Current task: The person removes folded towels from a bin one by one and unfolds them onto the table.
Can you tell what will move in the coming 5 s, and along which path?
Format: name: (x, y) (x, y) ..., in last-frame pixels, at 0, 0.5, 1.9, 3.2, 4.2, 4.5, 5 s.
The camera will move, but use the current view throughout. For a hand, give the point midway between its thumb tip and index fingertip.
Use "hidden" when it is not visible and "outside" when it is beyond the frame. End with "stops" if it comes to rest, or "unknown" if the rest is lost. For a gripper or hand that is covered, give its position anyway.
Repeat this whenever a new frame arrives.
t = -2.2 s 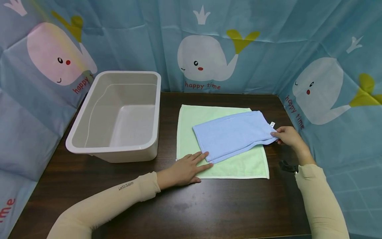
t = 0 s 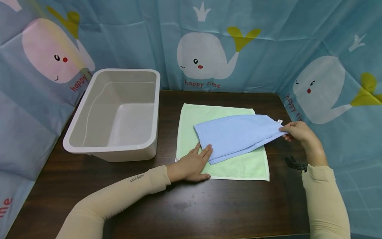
left hand: (208, 164) (207, 163) (209, 160) (210, 159) (209, 158) (211, 158) (210, 155)
right hand: (279, 132) (274, 141) (275, 145) (260, 122) stops

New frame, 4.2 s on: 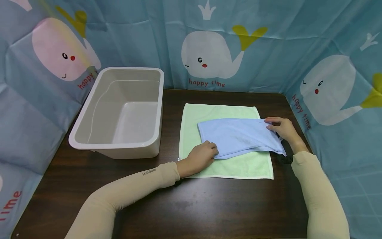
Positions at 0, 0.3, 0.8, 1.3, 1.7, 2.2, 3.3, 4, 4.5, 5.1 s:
left hand: (211, 158) (214, 158) (212, 154) (211, 141) (202, 151) (200, 155) (203, 165) (203, 169) (198, 173) (199, 174)
right hand: (264, 123) (264, 123) (264, 124) (264, 125) (264, 125) (265, 125) (271, 150) (272, 130) (271, 130) (269, 114)

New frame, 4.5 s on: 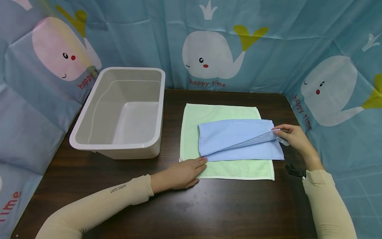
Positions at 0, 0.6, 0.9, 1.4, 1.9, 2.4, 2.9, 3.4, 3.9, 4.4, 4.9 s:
blue towel: (239, 140) (240, 140) (240, 137) (239, 134) (234, 130) stops
right hand: (272, 130) (270, 115) (267, 102) (259, 96) (261, 101) (262, 101) (262, 100) (261, 99) (260, 102) (229, 98) (217, 103)

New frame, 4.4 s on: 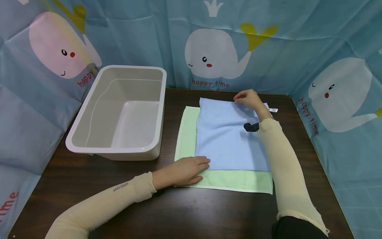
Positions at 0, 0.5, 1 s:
right hand: (233, 99) (220, 104) (205, 100)

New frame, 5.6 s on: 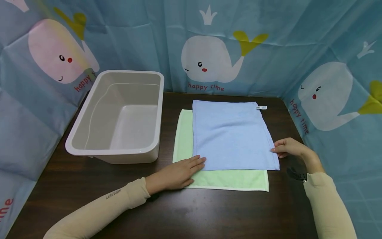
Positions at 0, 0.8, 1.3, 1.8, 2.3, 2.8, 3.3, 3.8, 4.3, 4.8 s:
left hand: (196, 174) (195, 171) (194, 172) (193, 172) (193, 169) (193, 168) (195, 167) (193, 167) (194, 167) (191, 173)
right hand: (270, 151) (268, 135) (257, 111) (254, 110) stops

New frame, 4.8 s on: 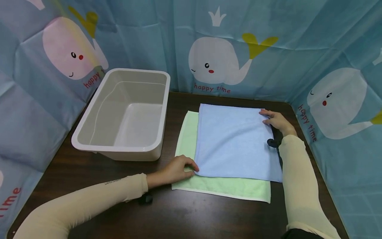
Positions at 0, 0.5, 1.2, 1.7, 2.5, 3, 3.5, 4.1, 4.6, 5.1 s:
left hand: (192, 174) (197, 175) (204, 166) unknown
right hand: (259, 116) (259, 115) (225, 131) (225, 141) (271, 143) (276, 165) (277, 171) (281, 179) (282, 181) (273, 133)

